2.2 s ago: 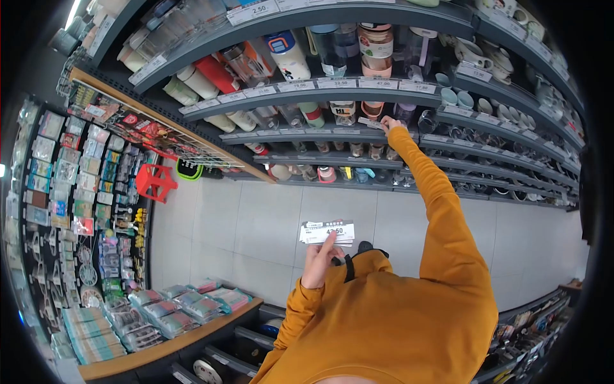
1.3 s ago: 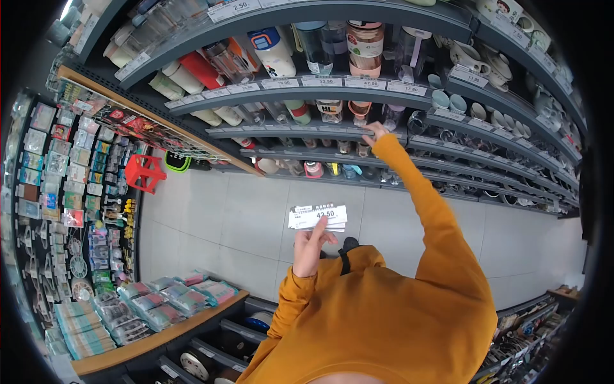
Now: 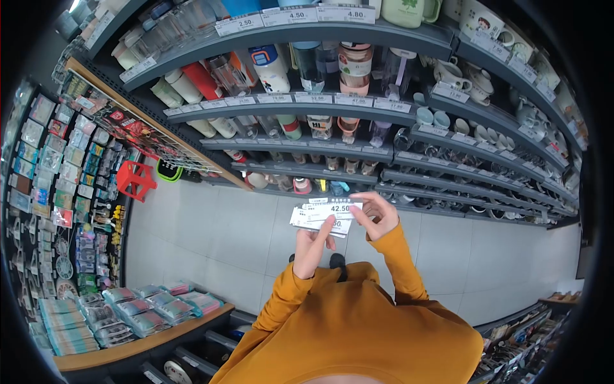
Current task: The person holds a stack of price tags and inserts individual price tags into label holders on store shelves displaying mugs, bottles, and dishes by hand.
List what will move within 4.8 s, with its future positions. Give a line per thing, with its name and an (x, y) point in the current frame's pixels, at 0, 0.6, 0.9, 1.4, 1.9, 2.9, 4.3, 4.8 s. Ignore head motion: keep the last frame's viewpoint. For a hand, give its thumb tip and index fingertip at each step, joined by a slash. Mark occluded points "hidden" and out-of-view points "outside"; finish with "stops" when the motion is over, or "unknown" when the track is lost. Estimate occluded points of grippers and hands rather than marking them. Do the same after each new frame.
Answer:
stack of price tags: (317, 222) (269, 212) (233, 193) (196, 180) (188, 177) (196, 193) (289, 288) (299, 254)
42.50 price tag: (335, 207) (298, 176) (226, 86) (177, 34) (181, 34) (184, 43) stops
6.50 price tag: hidden hidden hidden hidden hidden hidden (314, 282) (328, 244)
left hand: (332, 220)/(335, 220) (274, 209)/(282, 203) (236, 191)/(247, 186) (198, 177)/(205, 182) (190, 175)/(197, 179) (198, 191)/(205, 196) (298, 293)/(309, 293) (303, 254)/(316, 254)
right hand: (354, 210)/(354, 200) (309, 177)/(310, 162) (241, 82)/(240, 75) (183, 30)/(189, 24) (184, 30)/(192, 26) (208, 188)/(213, 185) (326, 299)/(331, 292) (342, 260)/(348, 246)

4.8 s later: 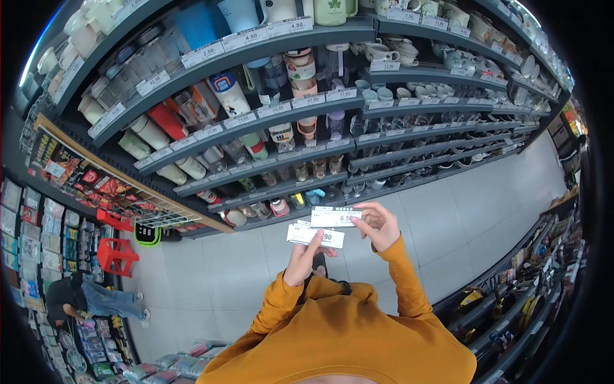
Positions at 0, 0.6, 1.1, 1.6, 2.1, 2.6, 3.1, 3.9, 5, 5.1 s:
stack of price tags: (315, 236) (293, 171) (314, 147) (348, 138) (370, 140) (385, 131) (380, 118) (353, 125) (233, 185) (236, 183)
6.50 price tag: (337, 217) (344, 72) (347, 7) (344, 10) (344, 10) (346, 20) stops
17.90 price tag: hidden hidden hidden hidden hidden hidden hidden (364, 111) (244, 173) (250, 175)
left hand: (320, 233)/(329, 230) (302, 171)/(309, 160) (323, 147)/(329, 139) (357, 138)/(359, 131) (379, 138)/(378, 130) (395, 128)/(393, 123) (389, 112)/(384, 107) (365, 117)/(365, 119) (239, 180)/(246, 180) (242, 178)/(250, 177)
right hand: (355, 221)/(355, 209) (368, 69)/(365, 62) (365, 2)/(362, 1) (365, 3)/(359, 3) (367, 6)/(356, 4) (375, 11)/(359, 10) (406, 75)/(399, 72) (384, 108)/(386, 113) (257, 173)/(255, 163) (262, 175)/(260, 165)

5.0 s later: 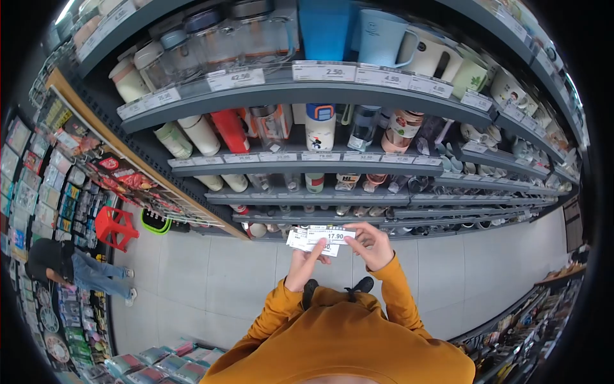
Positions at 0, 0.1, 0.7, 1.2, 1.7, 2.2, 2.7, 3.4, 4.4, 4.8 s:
stack of price tags: (311, 243) (314, 241) (447, 257) (485, 267) (477, 236) (487, 214) (498, 232) (508, 237) (459, 324) (477, 313)
17.90 price tag: (331, 236) (335, 240) (451, 264) (493, 263) (519, 181) (499, 144) (493, 152) stops
2.50 price tag: hidden hidden hidden hidden hidden hidden hidden (518, 230) (481, 316) (496, 305)
left hand: (322, 242)/(326, 239) (326, 240)/(329, 236) (457, 263)/(457, 258) (491, 270)/(490, 265) (484, 241)/(482, 233) (494, 217)/(491, 209) (504, 231)/(499, 223) (513, 235)/(511, 234) (467, 320)/(466, 316) (484, 309)/(482, 307)
right hand: (347, 241)/(345, 228) (351, 245)/(350, 232) (459, 274)/(461, 262) (503, 271)/(503, 263) (530, 190)/(530, 185) (512, 148)/(510, 144) (509, 156)/(506, 150) (515, 233)/(514, 236) (480, 315)/(482, 301) (495, 306)/(495, 296)

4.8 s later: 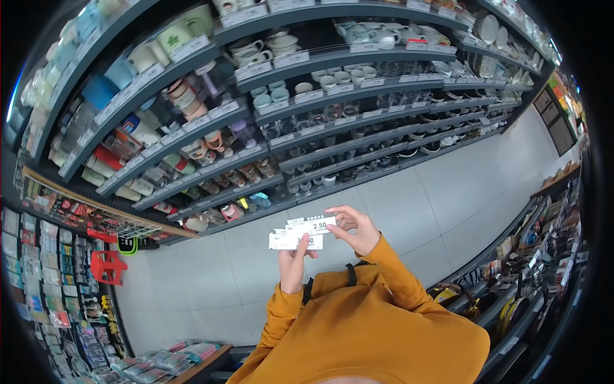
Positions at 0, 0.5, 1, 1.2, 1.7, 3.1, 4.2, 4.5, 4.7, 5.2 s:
stack of price tags: (295, 241) (419, 177) (421, 141) (414, 128) (397, 98) (421, 78) (480, 119) (472, 124) (464, 122) (398, 134)
2.50 price tag: (312, 226) (427, 178) (429, 124) (415, 96) (386, 77) (388, 82) stops
35.50 price tag: hidden hidden hidden hidden hidden hidden (470, 117) (463, 121) (453, 112) (355, 40)
left hand: (306, 235)/(310, 233) (428, 174)/(427, 176) (428, 140)/(428, 140) (420, 126)/(421, 126) (403, 95)/(404, 96) (426, 76)/(424, 78) (484, 116)/(482, 120) (476, 122)/(475, 127) (469, 120)/(465, 120) (405, 130)/(402, 129)
right hand: (330, 230)/(327, 214) (448, 178)/(446, 177) (449, 124)/(447, 121) (433, 93)/(432, 90) (401, 71)/(399, 69) (433, 72)/(429, 74) (486, 114)/(482, 111) (480, 116)/(476, 113) (470, 107)/(467, 106) (381, 38)/(380, 35)

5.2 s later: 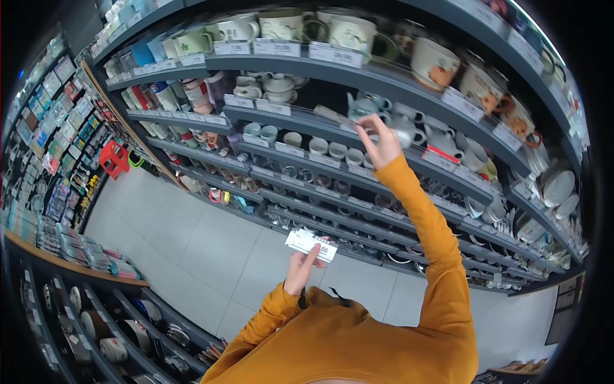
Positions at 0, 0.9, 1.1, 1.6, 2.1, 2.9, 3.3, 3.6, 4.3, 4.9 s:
stack of price tags: (311, 246) (279, 194) (278, 186) (302, 201) (365, 276) (384, 291) (375, 245) (371, 226) (385, 227) (423, 315)
35.50 price tag: (335, 117) (312, 115) stops
38.50 price tag: hidden hidden hidden (316, 204) (375, 268) (418, 242) (420, 129) (407, 132) (403, 145) (403, 145)
left hand: (319, 248)/(326, 243) (285, 193)/(294, 193) (286, 185)/(292, 188) (315, 202)/(321, 205) (377, 277)/(380, 279) (393, 293)/(396, 289) (385, 246)/(389, 242) (381, 226)/(384, 224) (398, 227)/(399, 229) (430, 316)/(431, 314)
right hand: (359, 129)/(362, 124) (320, 126)/(320, 110) (308, 184)/(309, 177) (335, 208)/(338, 212) (394, 284)/(401, 270) (442, 260)/(441, 256) (443, 144)/(444, 142) (430, 139)/(428, 138) (418, 229)/(419, 221) (448, 316)/(445, 315)

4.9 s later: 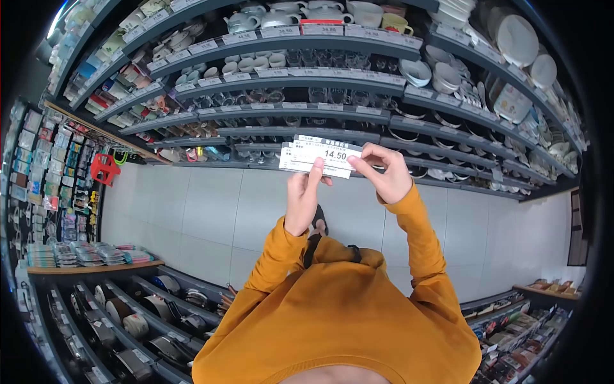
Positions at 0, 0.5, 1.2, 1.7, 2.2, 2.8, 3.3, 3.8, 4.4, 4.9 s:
stack of price tags: (312, 163) (316, 221) (257, 223) (170, 205) (162, 195) (162, 195) (166, 197) (169, 201) (187, 210) (356, 254)
14.50 price tag: (327, 153) (331, 206) (270, 206) (178, 187) (168, 179) (168, 179) (172, 180) (175, 184) (197, 192) (381, 236)
left hand: (319, 162)/(332, 165) (313, 222)/(320, 207) (265, 216)/(277, 215) (172, 199)/(181, 194) (163, 190)/(171, 187) (164, 190)/(170, 187) (168, 192)/(176, 188) (170, 196)/(179, 193) (190, 203)/(200, 201) (371, 248)/(378, 245)
right hand: (353, 162)/(356, 166) (359, 212)/(365, 219) (296, 211)/(309, 221) (190, 194)/(200, 204) (177, 188)/(184, 197) (176, 190)/(185, 197) (182, 190)/(191, 198) (184, 194)/(194, 203) (213, 200)/(218, 210) (410, 256)/(398, 261)

